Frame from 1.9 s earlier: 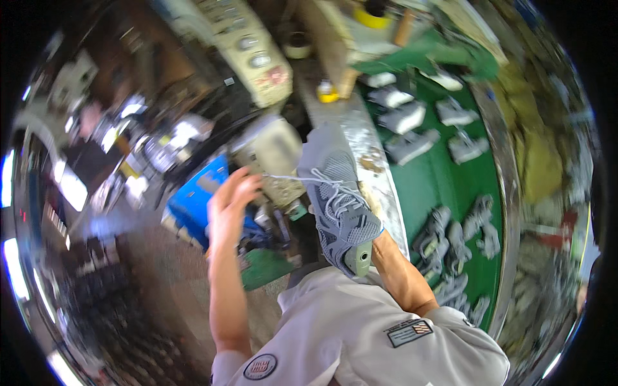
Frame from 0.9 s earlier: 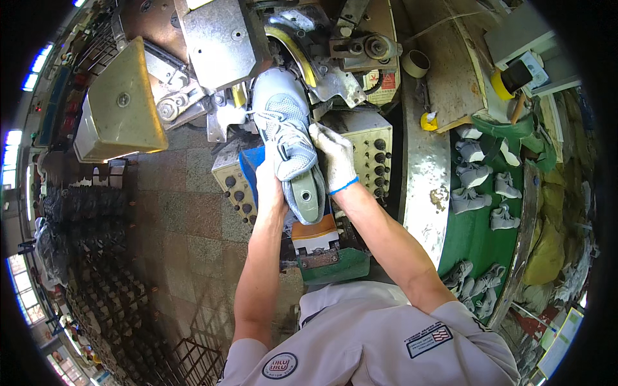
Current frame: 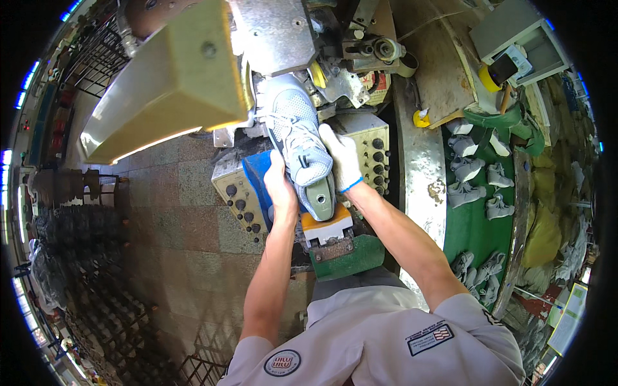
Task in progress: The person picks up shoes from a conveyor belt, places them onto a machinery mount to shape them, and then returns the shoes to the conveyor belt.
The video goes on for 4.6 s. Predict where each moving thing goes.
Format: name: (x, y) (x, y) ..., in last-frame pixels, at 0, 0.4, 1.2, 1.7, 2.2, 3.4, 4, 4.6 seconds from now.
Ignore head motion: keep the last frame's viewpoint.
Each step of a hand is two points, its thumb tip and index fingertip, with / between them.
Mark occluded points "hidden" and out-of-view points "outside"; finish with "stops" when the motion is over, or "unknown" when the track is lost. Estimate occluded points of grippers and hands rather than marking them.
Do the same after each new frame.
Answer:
gray lace-up sneaker: (299, 147) (294, 157) (294, 157) (269, 161) (276, 187) hidden hidden (302, 224)
gray lace-up sneaker: hidden (290, 216) (354, 260) (457, 253) (462, 257) stops
gray lace-up sneaker: (465, 194) (465, 194) (465, 194) (465, 194) (469, 221) (298, 145) (298, 150) (295, 160)
left hand: (275, 154)/(288, 151) (308, 226)/(300, 230) (323, 261)/(316, 255) (284, 177)/(262, 178) (241, 240)/(236, 236) (270, 148)/(279, 143) (273, 151)/(292, 149) (304, 237)/(295, 220)
right hand: (325, 131)/(315, 134) (415, 181)/(403, 174) (401, 212)/(370, 200) (461, 214)/(466, 222) (471, 231)/(461, 222) (318, 138)/(310, 130) (316, 136)/(307, 139) (418, 185)/(405, 176)

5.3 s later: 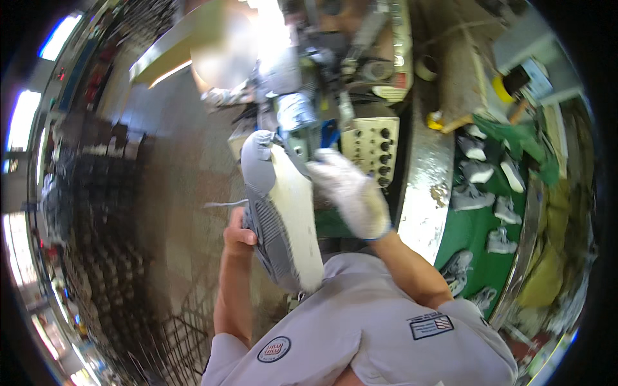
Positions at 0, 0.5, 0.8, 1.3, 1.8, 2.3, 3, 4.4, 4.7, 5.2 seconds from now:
gray lace-up sneaker: (280, 212) (474, 247) (475, 283) hidden hidden hidden hidden hidden hidden hidden
gray lace-up sneaker: (295, 121) (284, 118) hidden hidden hidden hidden hidden (272, 207) (330, 203) (461, 287)
gray lace-up sneaker: (500, 241) (500, 241) (500, 241) (499, 243) (430, 184) (313, 129) (299, 104) (298, 119) stops
left hand: (262, 225)/(270, 210) (285, 129)/(268, 122) (269, 131)/(257, 130) (239, 170)/(234, 175) (400, 145)/(399, 145) (278, 124)/(273, 110) (285, 118)/(300, 117) (267, 221)/(266, 204) (298, 206)/(301, 208) (299, 129)/(267, 125)
right hand: (365, 175)/(328, 153) (472, 226)/(465, 221) (477, 261)/(476, 272) (496, 244)/(491, 240) (435, 188)/(415, 175) (333, 121)/(329, 112) (322, 105)/(314, 105) (407, 173)/(394, 162) (377, 169)/(345, 158) (481, 262)/(476, 271)

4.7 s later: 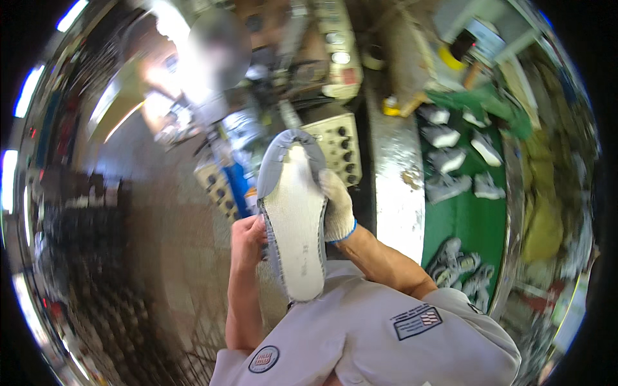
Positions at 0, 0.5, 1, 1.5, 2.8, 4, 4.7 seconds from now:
gray lace-up sneaker: (293, 214) (455, 265) (464, 250) hidden hidden hidden hidden
gray lace-up sneaker: (243, 137) (248, 141) (232, 140) hidden hidden (266, 208) (295, 229)
gray lace-up sneaker: (448, 187) (448, 187) (447, 196) (367, 178) (248, 129) (246, 142) (246, 142)
left hand: (264, 223)/(269, 224) (253, 150)/(224, 151) (221, 179)/(209, 165) (330, 149)/(330, 148) (237, 138)/(254, 137) (274, 213)/(272, 209) (287, 244)/(286, 210)
right hand: (325, 172)/(295, 169) (469, 236)/(467, 246) (444, 193)/(447, 195) (382, 168)/(361, 169) (272, 119)/(266, 131) (357, 165)/(352, 161) (280, 214)/(282, 152)

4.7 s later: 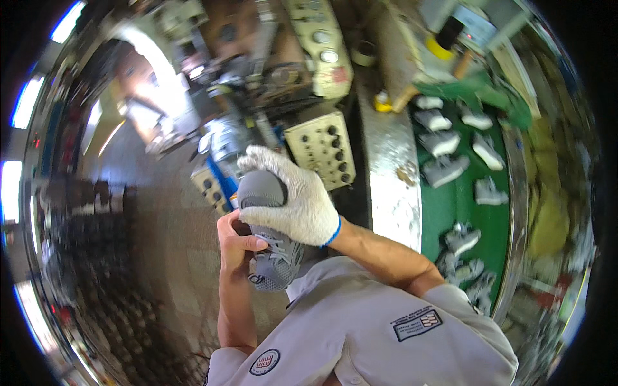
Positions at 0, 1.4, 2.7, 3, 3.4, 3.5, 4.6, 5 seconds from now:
gray lace-up sneaker: (268, 230) (493, 245) hidden hidden hidden hidden hidden hidden
gray lace-up sneaker: (228, 143) hidden hidden hidden hidden hidden hidden (277, 199)
gray lace-up sneaker: hidden (475, 259) (309, 162) (248, 147) (234, 135) (234, 135) (239, 146) (239, 146)
left hand: (265, 244)/(266, 211) (470, 215)/(462, 208) (275, 150)/(273, 147) (223, 154)/(215, 146) (229, 148)/(242, 141) (229, 148)/(242, 141) (260, 191)/(256, 188) (278, 216)/(272, 204)
right hand: (251, 216)/(254, 156) (479, 247)/(475, 243) (331, 149)/(317, 147) (271, 135)/(268, 127) (255, 121)/(251, 122) (255, 121)/(252, 122) (320, 139)/(309, 135) (350, 160)/(341, 155)

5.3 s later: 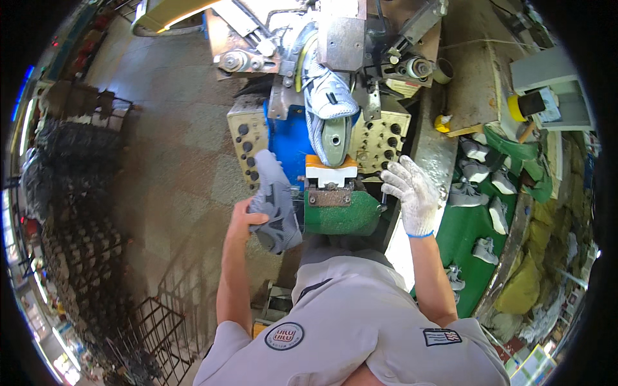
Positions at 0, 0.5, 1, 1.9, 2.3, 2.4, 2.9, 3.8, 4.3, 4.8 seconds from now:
gray lace-up sneaker: (275, 203) (409, 209) (456, 263) hidden hidden hidden hidden hidden hidden hidden
gray lace-up sneaker: (328, 106) (328, 106) (297, 96) (297, 135) (298, 154) (297, 156) (293, 164) (289, 172) (289, 192) (378, 207)
gray lace-up sneaker: (467, 197) (467, 197) (463, 198) (375, 157) (329, 94) (326, 90) (324, 91) (330, 110) stops
left hand: (266, 219)/(272, 199) (300, 157)/(299, 157) (289, 102)/(272, 85) (344, 121)/(342, 118) (289, 90)/(280, 74) (295, 90)/(286, 80) (297, 93)/(316, 99) (299, 184)/(281, 180) (292, 202)/(285, 191) (344, 203)/(337, 194)
right hand: (418, 174)/(401, 160) (446, 193)/(431, 181) (458, 205)/(458, 219) (387, 155)/(374, 143) (344, 97)/(341, 86) (346, 85)/(337, 81) (347, 88)/(335, 88) (421, 155)/(403, 145) (414, 167)/(397, 157) (421, 175)/(395, 160)

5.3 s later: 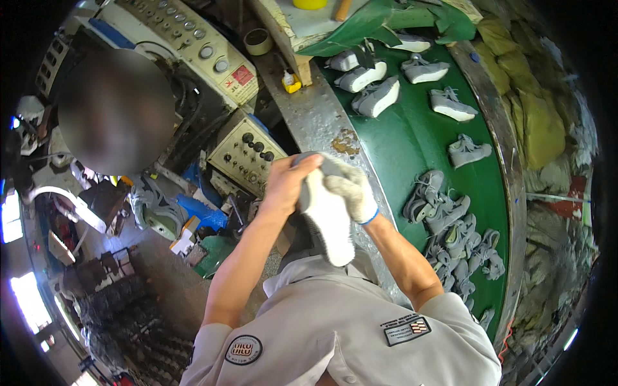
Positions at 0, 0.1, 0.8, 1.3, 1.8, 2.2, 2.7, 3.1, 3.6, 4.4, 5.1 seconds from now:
gray lace-up sneaker: (325, 207) (347, 207) hidden hidden hidden hidden hidden hidden hidden hidden hidden
gray lace-up sneaker: (156, 207) (156, 207) (156, 207) (156, 207) (156, 207) (175, 234) (118, 283) (232, 227) (472, 224) (445, 210) hidden
gray lace-up sneaker: (468, 152) (468, 152) (468, 152) (468, 152) (468, 152) (468, 152) (468, 152) (468, 152) (468, 152) (471, 172) (329, 173)
left hand: (317, 158)/(320, 162) (336, 163)/(334, 166) (212, 275)/(226, 273) (191, 252)/(208, 250) (233, 234)/(235, 230) (238, 232)/(233, 229) (158, 287)/(161, 272) (229, 177)/(241, 172) (417, 180)/(416, 176) (405, 229)/(389, 237) (289, 138)/(298, 136)
right hand: (329, 180)/(319, 159) (349, 178)/(338, 159) (315, 176)/(317, 188) (303, 150)/(296, 167) (311, 192)/(315, 195) (299, 192)/(305, 188) (181, 212)/(176, 207) (265, 180)/(250, 172) (436, 188)/(428, 180) (474, 168)/(480, 180) (345, 167)/(334, 155)

